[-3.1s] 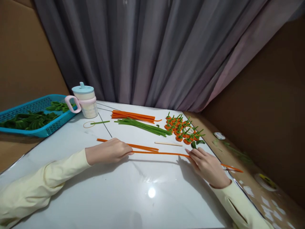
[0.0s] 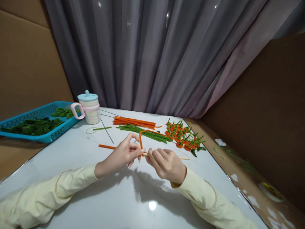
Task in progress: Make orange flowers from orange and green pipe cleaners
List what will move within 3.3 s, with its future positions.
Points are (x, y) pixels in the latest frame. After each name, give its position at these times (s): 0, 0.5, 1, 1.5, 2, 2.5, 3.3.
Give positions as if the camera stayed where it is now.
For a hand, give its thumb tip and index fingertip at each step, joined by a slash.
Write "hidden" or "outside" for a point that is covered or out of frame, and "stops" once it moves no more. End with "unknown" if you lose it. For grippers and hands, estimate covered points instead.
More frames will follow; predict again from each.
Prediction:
thin wooden stick: (166, 156) (165, 157) (165, 159) (164, 160) (153, 158) (151, 159) (147, 158)
left hand: (147, 149)/(139, 143) (144, 155)/(146, 154) (144, 156)/(147, 155) (144, 158)/(147, 154) (141, 159)/(148, 154) (141, 162)/(149, 158) (144, 159)/(148, 156)
right hand: (147, 155)/(148, 152) (147, 155)/(148, 150) (148, 156)/(148, 151) (148, 157)/(147, 153) (142, 160)/(147, 150) (145, 163)/(151, 147) (145, 157)/(151, 148)

